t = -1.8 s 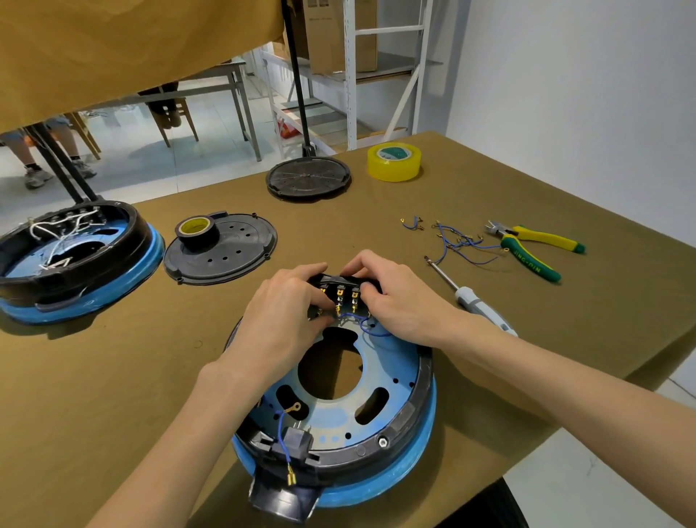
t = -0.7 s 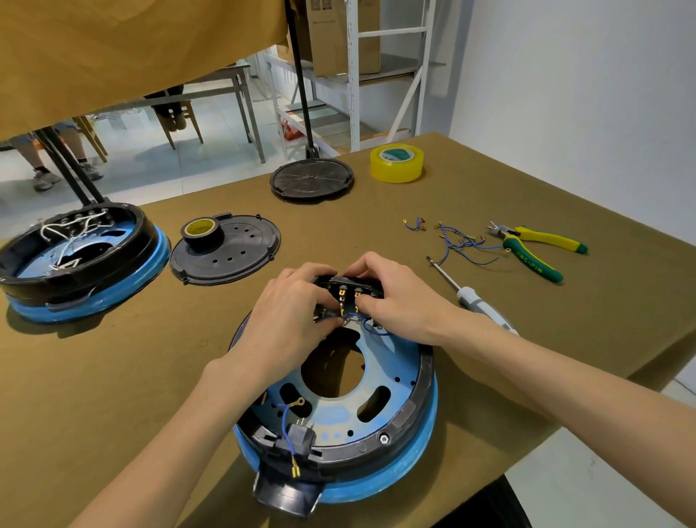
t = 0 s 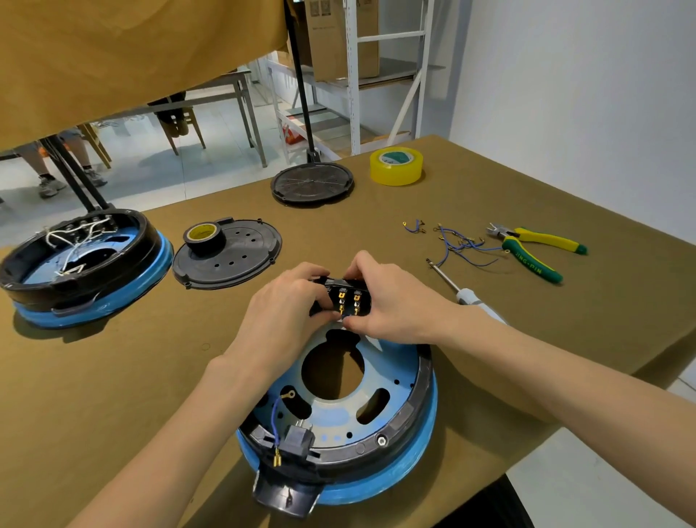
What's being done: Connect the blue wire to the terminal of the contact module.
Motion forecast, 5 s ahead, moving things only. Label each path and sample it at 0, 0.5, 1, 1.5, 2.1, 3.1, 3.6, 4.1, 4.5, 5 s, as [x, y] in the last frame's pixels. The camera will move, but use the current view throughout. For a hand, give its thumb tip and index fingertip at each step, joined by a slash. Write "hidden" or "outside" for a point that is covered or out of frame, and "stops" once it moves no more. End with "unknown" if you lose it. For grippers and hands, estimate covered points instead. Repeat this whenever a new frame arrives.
long blue wire with ring terminal: [276, 401] [268, 397] [276, 397] [276, 397] [291, 415] [287, 412] [289, 410] [292, 413] [291, 414] [290, 420]
left hand: [337, 314]/[333, 310] [315, 295]/[324, 273] [307, 298]/[324, 275] [320, 313]/[326, 278] [346, 311]/[339, 278] [347, 305]/[334, 282] [345, 322]/[351, 313] [352, 318]/[352, 316] [350, 323]/[350, 318] [352, 326]/[353, 317]
right hand: [339, 319]/[349, 281] [331, 316]/[328, 270] [327, 308]/[335, 286] [330, 313]/[332, 290] [339, 316]/[342, 294] [348, 316]/[349, 301] [353, 316]/[342, 273] [357, 315]/[342, 269] [351, 317]/[339, 269] [355, 321]/[345, 277]

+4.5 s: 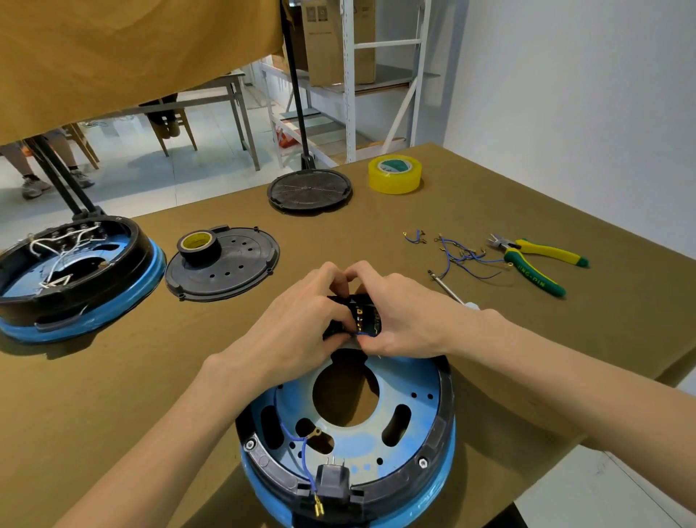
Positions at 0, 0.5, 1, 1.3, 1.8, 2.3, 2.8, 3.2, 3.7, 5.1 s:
long blue wire with ring terminal: [293, 438] [292, 444] [293, 441] [294, 442] [291, 443] [301, 443] [304, 444] stops
left hand: [354, 339]/[354, 334] [356, 343]/[357, 334] [365, 344]/[353, 336] [356, 347]/[349, 338] [331, 341]/[336, 286] [341, 328]/[344, 289] [341, 333]/[344, 296] [339, 338]/[341, 299] [321, 344]/[329, 293] [340, 340]/[333, 302]
right hand: [355, 334]/[343, 283] [360, 338]/[348, 292] [371, 335]/[346, 294] [358, 351]/[346, 300] [348, 335]/[350, 291] [343, 337]/[341, 283] [341, 337]/[354, 305] [342, 337]/[356, 308] [326, 341]/[346, 306] [342, 343]/[332, 310]

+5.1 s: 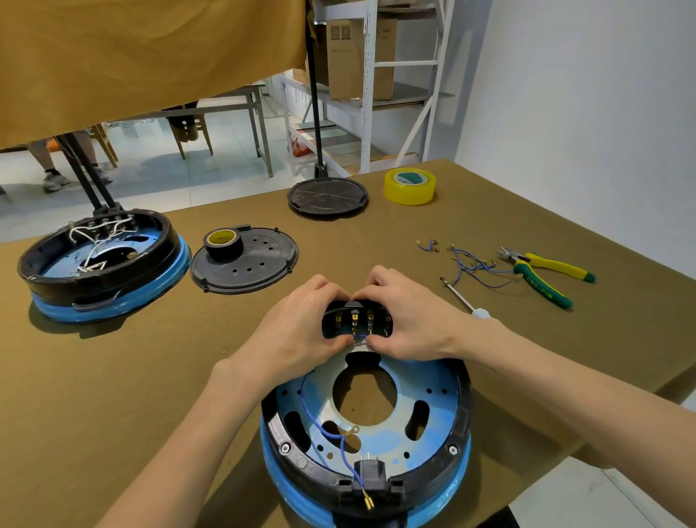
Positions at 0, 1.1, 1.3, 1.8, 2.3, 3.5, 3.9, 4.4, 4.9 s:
left hand: [358, 334]/[353, 299] [366, 336]/[353, 300] [366, 336]/[354, 301] [355, 340]/[351, 296] [345, 339]/[330, 337] [338, 333]/[345, 334] [338, 331]/[345, 334] [338, 330]/[337, 329] [322, 288]/[338, 299]
right hand: [361, 337]/[352, 306] [376, 338]/[364, 292] [377, 337]/[366, 293] [379, 346]/[371, 298] [352, 328]/[342, 298] [350, 312]/[342, 296] [349, 312]/[343, 296] [336, 344]/[341, 299] [327, 335]/[337, 301]

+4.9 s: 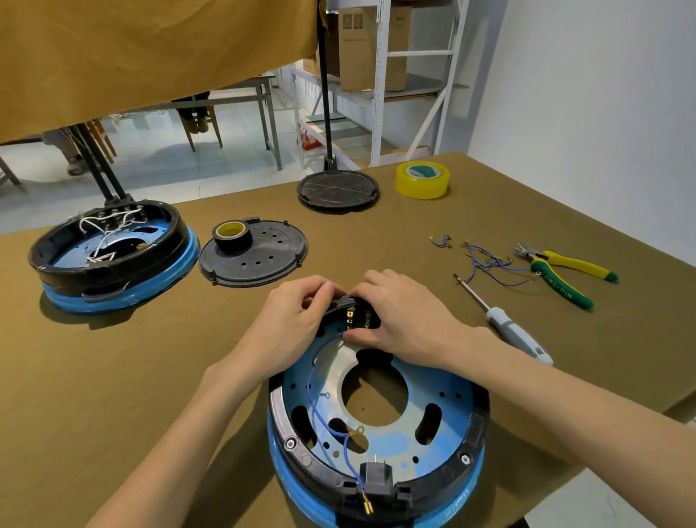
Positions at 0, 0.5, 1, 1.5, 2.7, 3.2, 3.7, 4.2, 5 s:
round black and blue appliance housing: [377, 417] [379, 417] [376, 415] [375, 414] [383, 419] [383, 419] [384, 422] [387, 413] [393, 379]
long blue wire with ring terminal: [331, 431] [331, 427] [328, 423] [329, 425] [339, 438] [339, 436] [343, 442] [346, 431] [360, 400]
blue wire with brass connectors: [481, 258] [481, 258] [481, 258] [481, 258] hidden hidden hidden hidden [465, 248]
left hand: [333, 283]/[349, 295] [331, 285]/[344, 298] [346, 297]/[350, 292] [359, 325]/[355, 286] [374, 334]/[373, 288] [381, 332]/[370, 294] [406, 342]/[379, 302] [400, 331]/[373, 300] [401, 311]/[374, 281]
right hand: [338, 332]/[348, 297] [337, 329]/[349, 297] [338, 335]/[347, 296] [359, 328]/[358, 300] [376, 333]/[373, 267] [387, 331]/[377, 278] [408, 346]/[389, 291] [396, 331]/[380, 281] [470, 249]/[473, 252]

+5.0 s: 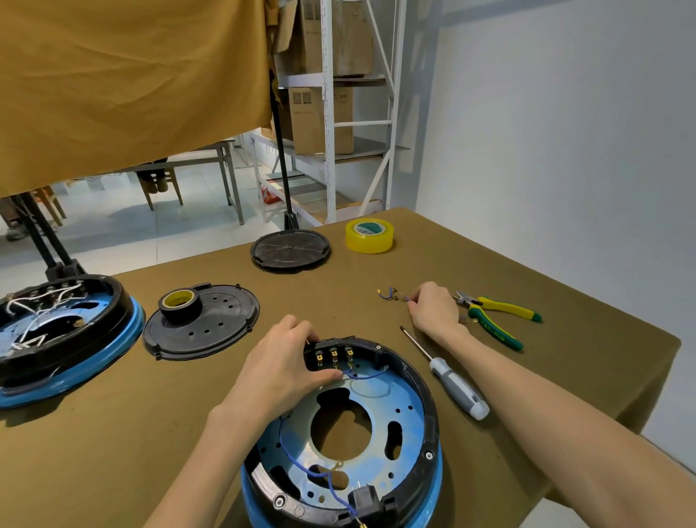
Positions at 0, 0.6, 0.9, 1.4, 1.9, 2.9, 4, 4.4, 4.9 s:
round black and blue appliance housing: [341, 444] [339, 459] [340, 457] [338, 420] [337, 423] [310, 437] [306, 432] stops
long blue wire with ring terminal: [309, 472] [306, 478] [315, 474] [320, 447] [325, 438] [282, 479] [319, 457] [318, 447] [316, 447]
blue wire with brass connectors: [411, 298] [360, 337] [355, 324] [362, 321] [383, 306] hidden hidden hidden hidden
left hand: [346, 372]/[319, 343] [310, 370]/[308, 348] [300, 382]/[299, 347] [346, 411]/[356, 430] [349, 405]/[341, 415] [375, 447]/[380, 415] [348, 398]/[361, 385] [360, 385]/[362, 390] [364, 388]/[369, 393]
right hand: [413, 300]/[416, 303] [366, 336]/[370, 341] [347, 349]/[355, 335] [363, 331]/[366, 331] [386, 307]/[379, 316] [325, 344]/[320, 335] [342, 339]/[336, 333] stops

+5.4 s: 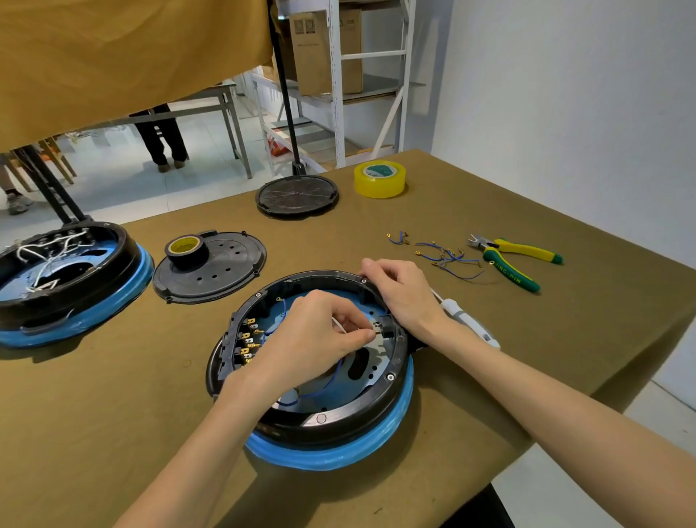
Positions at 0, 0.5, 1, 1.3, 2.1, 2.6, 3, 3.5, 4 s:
round black and blue appliance housing: [313, 368] [312, 369] [312, 369] [312, 368] [320, 369] [325, 365] [328, 364] [337, 366] [340, 365]
long blue wire with ring terminal: [327, 381] [326, 384] [306, 398] [312, 396] [324, 381] stops
blue wire with brass connectors: hidden [375, 270] [376, 270] [376, 268] [408, 262] [391, 267] [302, 277] [308, 291] [317, 291]
left hand: [373, 330]/[372, 334] [372, 332]/[371, 337] [375, 331]/[376, 337] [376, 330]/[377, 336] [290, 293]/[293, 261] [261, 283]/[289, 269] [263, 285]/[274, 278] [270, 295]/[288, 274] [282, 282]/[301, 267]
right hand: [364, 259]/[362, 290] [386, 265]/[368, 289] [385, 267]/[372, 294] [381, 266]/[373, 294] [374, 231]/[371, 236] [359, 240]/[351, 247] [295, 274]/[296, 280] [306, 290]/[307, 296] [311, 288]/[308, 297]

